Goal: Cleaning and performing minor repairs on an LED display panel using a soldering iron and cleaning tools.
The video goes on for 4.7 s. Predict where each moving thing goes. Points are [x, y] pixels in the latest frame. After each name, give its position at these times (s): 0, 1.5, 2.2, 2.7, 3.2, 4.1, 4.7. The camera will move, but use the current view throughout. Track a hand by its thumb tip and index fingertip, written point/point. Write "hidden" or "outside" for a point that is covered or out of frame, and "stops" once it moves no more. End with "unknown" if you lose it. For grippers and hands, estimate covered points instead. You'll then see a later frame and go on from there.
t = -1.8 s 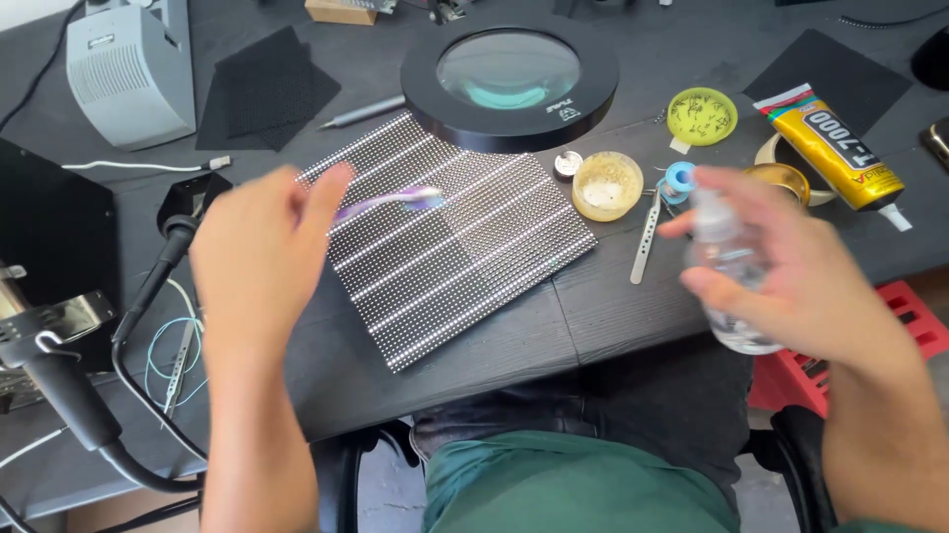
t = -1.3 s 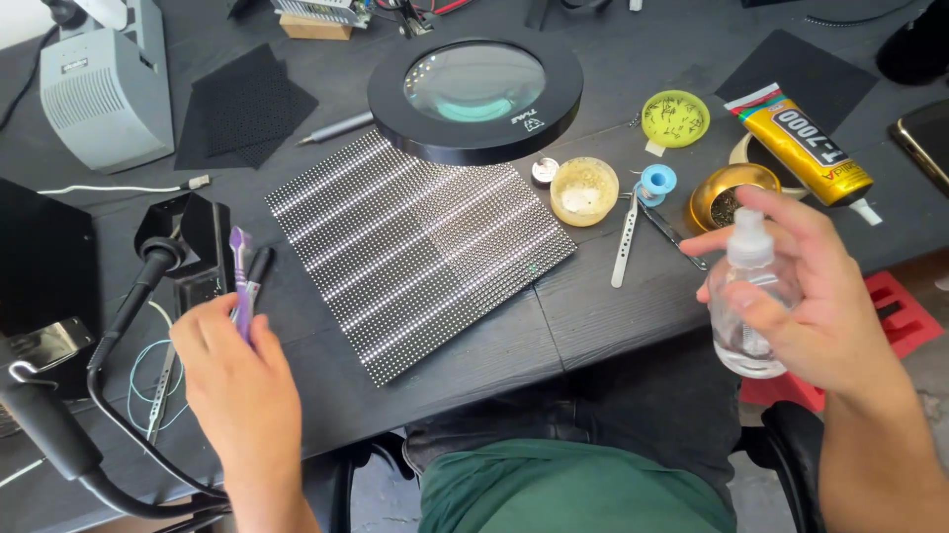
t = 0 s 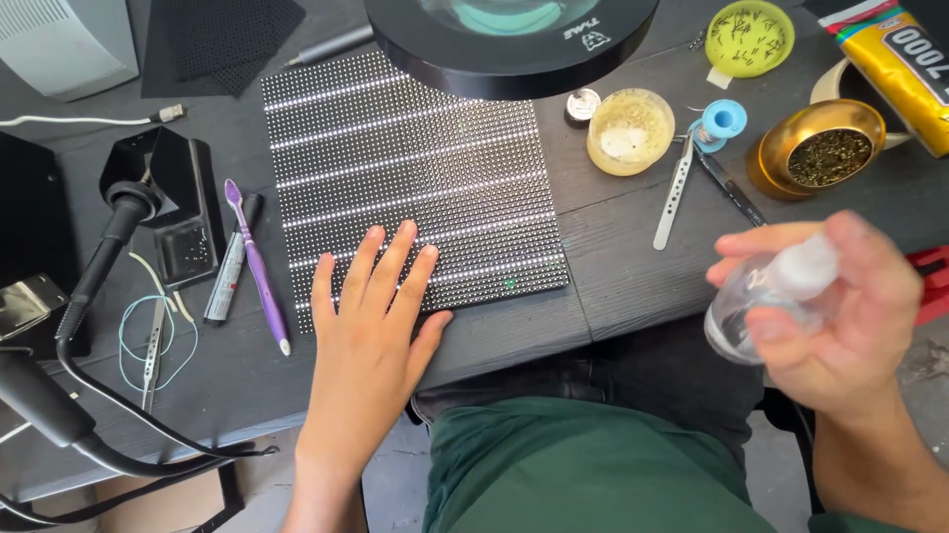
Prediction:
purple and white toothbrush: [257, 268] [257, 268] [247, 256] [241, 243] [399, 193] [461, 180] [453, 174]
clear spray bottle: [768, 303] [682, 251] [614, 236] [490, 172] [593, 271] [606, 268] [611, 264]
left hand: [447, 314]/[433, 253] [438, 299]/[413, 258] [253, 296]/[232, 282] [194, 320]/[181, 282] [368, 235]/[372, 192] [453, 254]/[461, 188] [454, 247]/[452, 183]
right hand: [759, 321]/[847, 224] [656, 275]/[763, 204] [578, 261]/[573, 179] [487, 201]/[440, 139] [592, 311]/[519, 239] [615, 302]/[543, 237] [620, 302]/[547, 233]

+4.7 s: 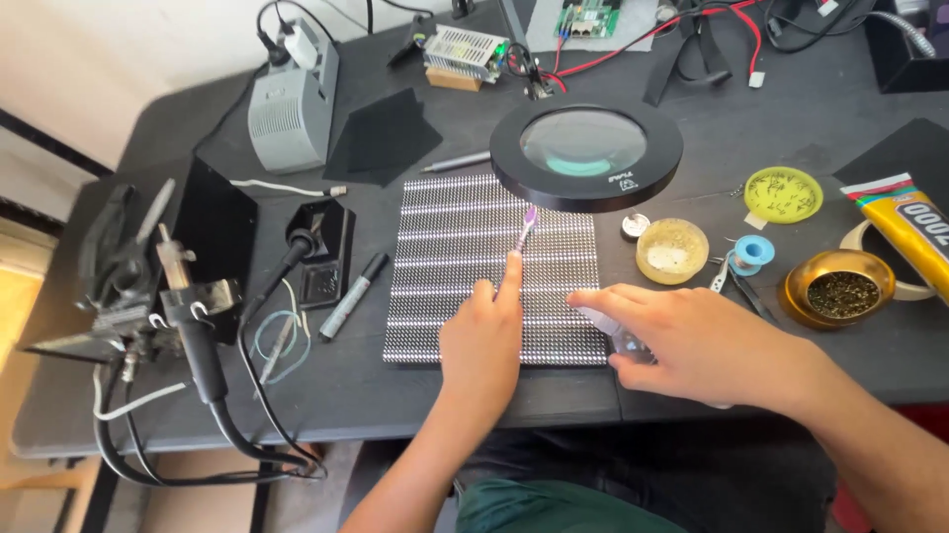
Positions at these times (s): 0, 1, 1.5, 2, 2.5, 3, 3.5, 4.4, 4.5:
purple and white toothbrush: [516, 256] [362, 278] [368, 300] [368, 313] stops
clear spray bottle: [618, 333] [656, 328] [748, 319] stops
left hand: [505, 305]/[511, 258] [357, 301]/[355, 273] [351, 306]/[351, 291] [423, 341]/[398, 304] [438, 343]/[417, 313] stops
right hand: [619, 360]/[571, 299] [621, 347]/[604, 277] [681, 307]/[757, 252] [608, 414]/[642, 360] [571, 347]/[601, 317] [583, 346]/[612, 318] [599, 346]/[616, 332] stops

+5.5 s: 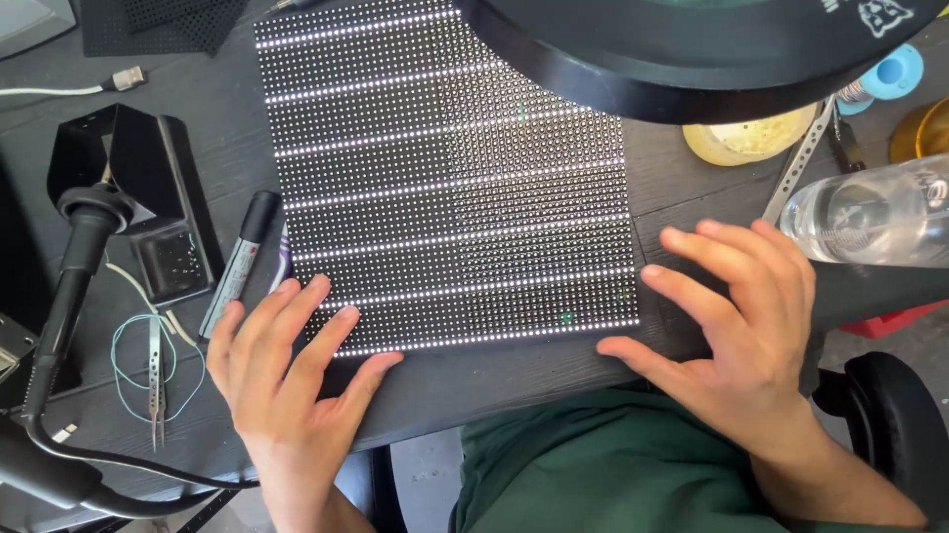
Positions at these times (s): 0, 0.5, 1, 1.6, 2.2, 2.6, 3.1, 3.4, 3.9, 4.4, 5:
square LED display panel: [449, 175] [446, 179] [453, 199] [453, 199] [453, 199] [454, 203] [447, 196] [444, 200] stops
black-handled soldering iron: [73, 281] [73, 281] [73, 281] outside [728, 411] [665, 413] [649, 415] [642, 418] [638, 420] stops
left hand: [395, 342]/[353, 317] [387, 346]/[342, 323] [177, 488]/[139, 495] outside outside [658, 371]/[657, 339] [653, 353]/[645, 313] [652, 345]/[642, 309] [645, 344]/[638, 309] stops
right hand: [601, 340]/[652, 276] [548, 329]/[576, 289] [672, 378]/[660, 356] outside outside/[764, 463] [713, 492]/[715, 406] [691, 475]/[692, 396] [684, 472]/[682, 395] [678, 473]/[672, 393] stops

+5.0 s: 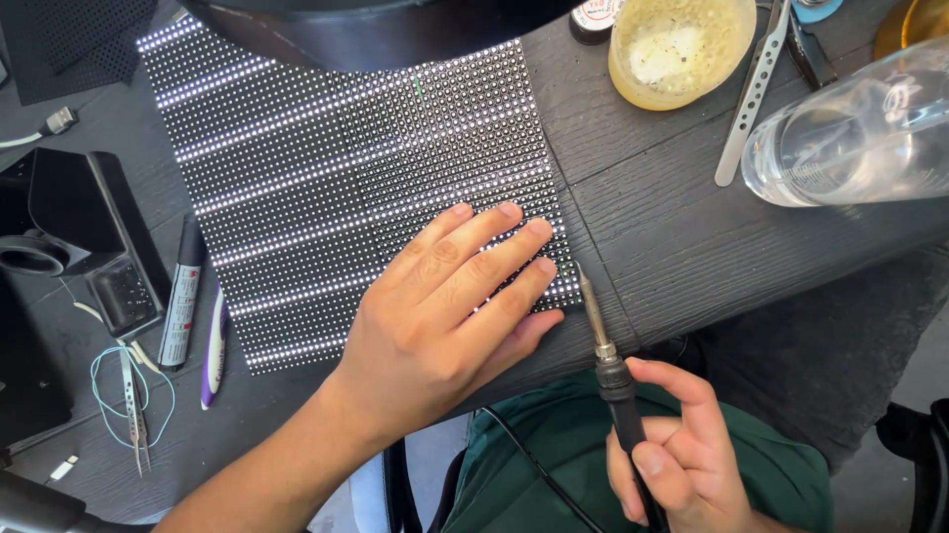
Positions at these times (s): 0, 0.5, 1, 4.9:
square LED display panel: [362, 182] [366, 182] [383, 187] [407, 171]
black-handled soldering iron: [618, 395] [627, 402] [647, 410] hidden
left hand: [561, 309]/[543, 271] [563, 312]/[547, 274] [579, 343]/[560, 309] outside
right hand: [640, 449]/[630, 362] [626, 467]/[642, 371] [643, 460]/[663, 382] unknown

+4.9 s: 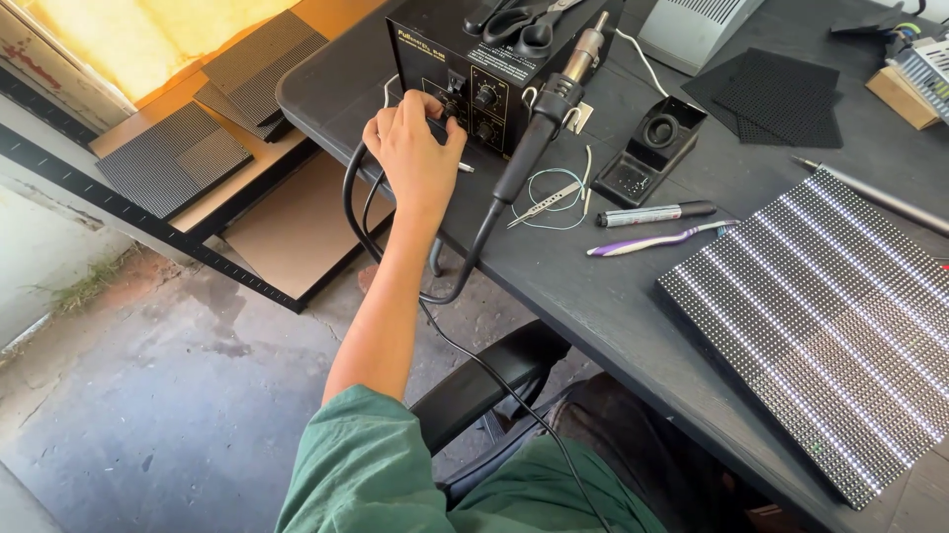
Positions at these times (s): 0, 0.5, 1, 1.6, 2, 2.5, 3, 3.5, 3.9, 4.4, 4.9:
square LED display panel: [830, 326] [830, 326] [830, 326] [863, 322] [894, 335] [944, 349] outside outside outside stops
left hand: [447, 123]/[437, 116] [451, 117]/[442, 110] [474, 86]/[481, 89] [895, 483]/outside [939, 506]/[947, 503] [932, 518]/[948, 529] outside [948, 497]/outside [925, 479]/[940, 463] stops

